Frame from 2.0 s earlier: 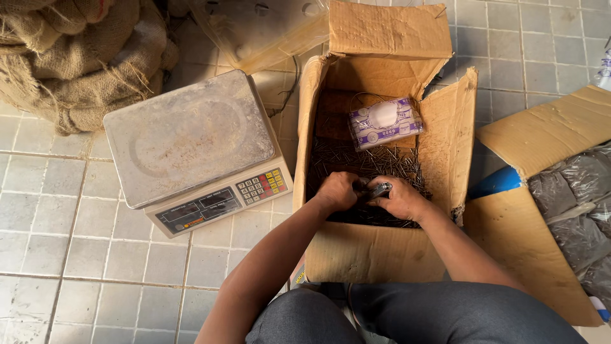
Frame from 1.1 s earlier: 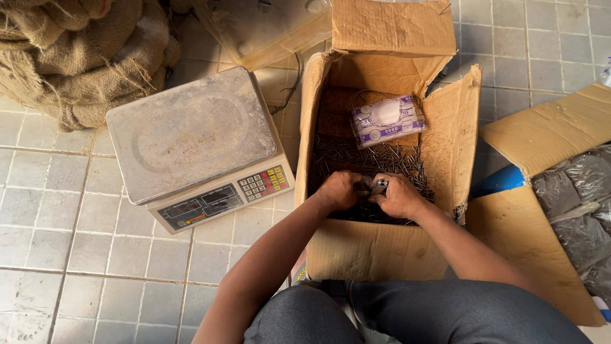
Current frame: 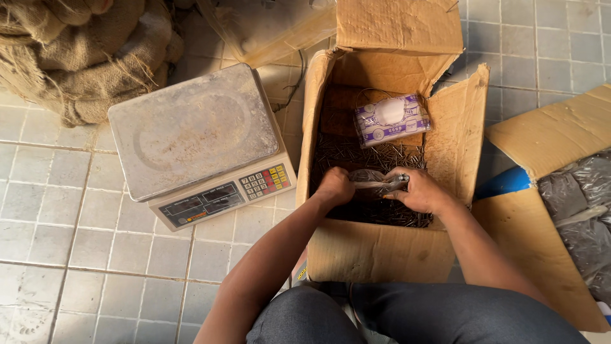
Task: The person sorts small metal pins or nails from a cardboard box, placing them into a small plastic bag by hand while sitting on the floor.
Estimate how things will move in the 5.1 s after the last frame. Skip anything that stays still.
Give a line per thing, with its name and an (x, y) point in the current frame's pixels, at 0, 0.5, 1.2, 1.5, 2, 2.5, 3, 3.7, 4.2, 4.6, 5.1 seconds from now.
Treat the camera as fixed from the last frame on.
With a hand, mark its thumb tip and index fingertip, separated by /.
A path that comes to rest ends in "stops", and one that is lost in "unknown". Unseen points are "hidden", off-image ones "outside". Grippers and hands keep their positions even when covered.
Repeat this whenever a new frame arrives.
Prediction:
small metal stapler with orange trim: (394, 183) (381, 184) (379, 187) (377, 189) (379, 184) (382, 181) (366, 187) (363, 188) (365, 188) (362, 186) (400, 154)
clear plastic bag filled with nails: (368, 181) (363, 179) (365, 180) (363, 179) (361, 182) (363, 181) (355, 181) (354, 183) (356, 182) (354, 184) (368, 183)
left hand: (350, 188)/(347, 187) (357, 181)/(354, 182) (361, 182)/(361, 179) (359, 180)/(359, 178) (361, 185)/(356, 181) (358, 181)/(353, 178) (344, 183)/(348, 185) (348, 181)/(346, 188) (347, 183)/(347, 188) stops
right hand: (388, 197)/(385, 182) (374, 195)/(371, 179) (377, 193)/(371, 185) (376, 194)/(371, 186) (375, 189)/(371, 182) (377, 190)/(371, 183) (361, 194)/(355, 180) (363, 196)/(357, 186) (365, 193)/(359, 189) (361, 194)/(353, 188) (386, 173)/(403, 159)

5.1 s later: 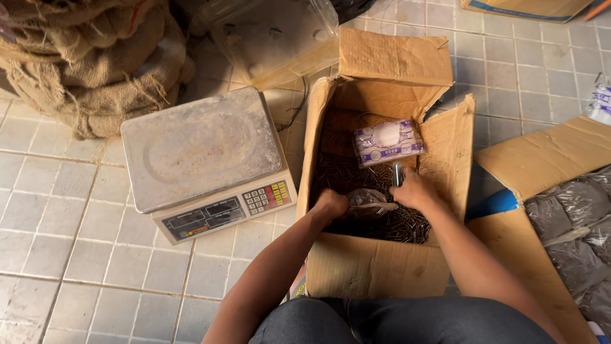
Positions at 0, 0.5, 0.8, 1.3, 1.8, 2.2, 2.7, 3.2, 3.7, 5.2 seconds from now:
clear plastic bag filled with nails: (367, 202) (360, 200) (370, 205) (372, 197) (390, 188) (383, 189) (380, 188) (380, 189) (379, 189) (433, 181)
left hand: (342, 201)/(344, 209) (341, 209)/(343, 203) (358, 221)/(370, 182) (358, 211)/(355, 189) (403, 163)/(395, 167) (385, 169)/(380, 170) (392, 188)/(373, 182) (394, 202)/(376, 187) (393, 202)/(376, 187) (458, 198)/(433, 178)
right hand: (384, 193)/(400, 180) (373, 221)/(363, 187) (383, 206)/(373, 195) (382, 176)/(387, 171) (380, 187)/(388, 174) (373, 189)/(384, 176) (364, 208)/(381, 179) (368, 209)/(385, 184) (368, 209)/(385, 184) (420, 199)/(434, 179)

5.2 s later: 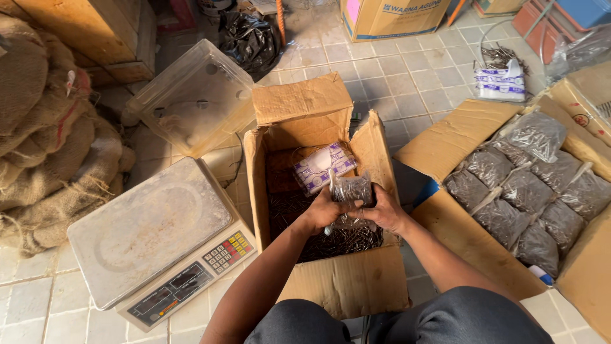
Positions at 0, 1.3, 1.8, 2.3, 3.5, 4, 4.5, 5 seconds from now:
clear plastic bag filled with nails: (351, 193) (576, 168) (601, 159) (594, 140) (586, 151) (606, 152) (600, 152) outside
left hand: (370, 202)/(352, 191) (528, 187)/(486, 167) (530, 180)/(520, 159) (496, 166)/(507, 153) (503, 174)/(521, 154) (492, 178)/(517, 159) (489, 180)/(517, 159) (477, 164)/(504, 142)
right hand: (346, 212)/(355, 190) (505, 185)/(528, 182) (538, 171)/(562, 180) (518, 162)/(535, 159) (512, 183)/(543, 171) (524, 180)/(552, 170) (515, 181)/(542, 168) (498, 160)/(520, 151)

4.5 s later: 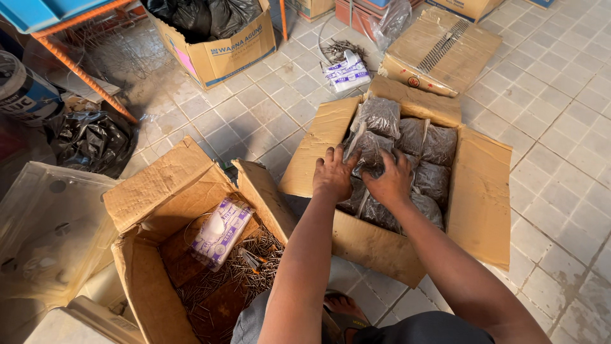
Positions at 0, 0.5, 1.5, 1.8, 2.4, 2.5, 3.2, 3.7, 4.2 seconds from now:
clear plastic bag filled with nails: (371, 151) (363, 159) (204, 272) stops
purple and white pack of plastic bags: (221, 232) (221, 232) (221, 232) (222, 226) (226, 226) (228, 225) (214, 253) (195, 277) (207, 295)
left hand: (347, 182)/(358, 153) (325, 176)/(336, 146) (178, 272)/(180, 235) (171, 307)/(166, 267) (185, 327)/(186, 298) (184, 328)/(186, 296) (175, 328)/(182, 295) (185, 293)/(189, 294) (185, 308)/(189, 310)
right hand: (366, 172)/(381, 151) (338, 165)/(353, 147) (187, 238)/(191, 234) (194, 270)/(190, 254) (213, 267)/(209, 242) (220, 263)/(219, 251) (215, 273)/(212, 273) (207, 281)/(206, 283) (207, 298)/(206, 300)

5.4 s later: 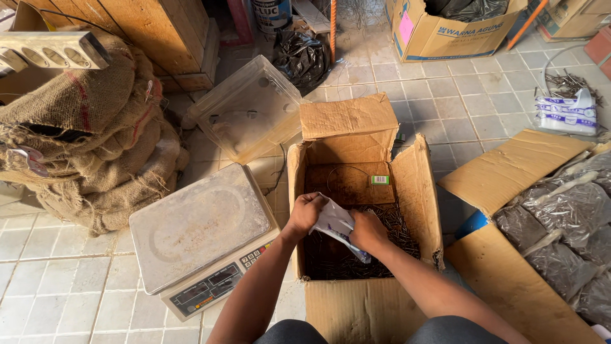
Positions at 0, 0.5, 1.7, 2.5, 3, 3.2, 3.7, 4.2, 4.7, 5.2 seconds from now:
purple and white pack of plastic bags: (338, 227) (339, 227) hidden (332, 181) stops
empty clear plastic bag: hidden (335, 200) (349, 179) (337, 191) (354, 190) (352, 197) (352, 204) (344, 217) (342, 218) (352, 209)
left hand: (326, 201)/(327, 209) (336, 193)/(336, 195) (304, 178)/(312, 175) (338, 185)/(318, 193) (341, 199)/(336, 200) (345, 204)/(343, 198) (347, 179)/(341, 189) (340, 209)/(333, 193) (348, 195)/(335, 188) (342, 203)/(337, 200)
right hand: (355, 232)/(349, 218) (349, 227)/(350, 213) (438, 164)/(401, 169) (350, 200)/(358, 192) (367, 183)/(362, 178) (353, 204)/(363, 191) (350, 201)/(343, 206) (358, 208)/(367, 202) (353, 227)/(349, 221) (359, 218)/(351, 215)

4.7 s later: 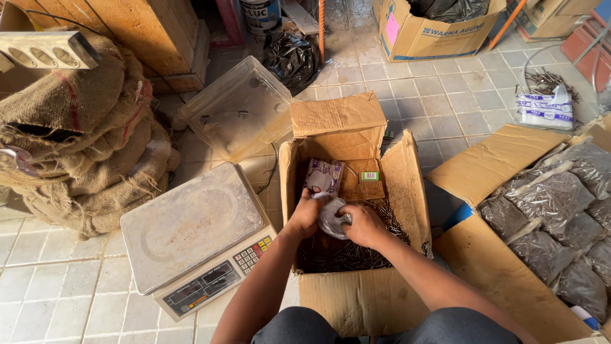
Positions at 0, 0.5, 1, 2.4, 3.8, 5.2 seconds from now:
empty clear plastic bag: (333, 216) (343, 207) (347, 224) (338, 206) (343, 212) (329, 224)
left hand: (338, 194)/(326, 187) (332, 202)/(328, 199) (349, 225)/(347, 220) (334, 204)/(334, 202) (336, 212)/(338, 204) (321, 235)/(319, 225)
right hand: (344, 225)/(339, 219) (349, 216)/(342, 213) (347, 242)/(355, 227) (357, 226)/(355, 224) (363, 225)/(354, 215) (356, 197)/(369, 198)

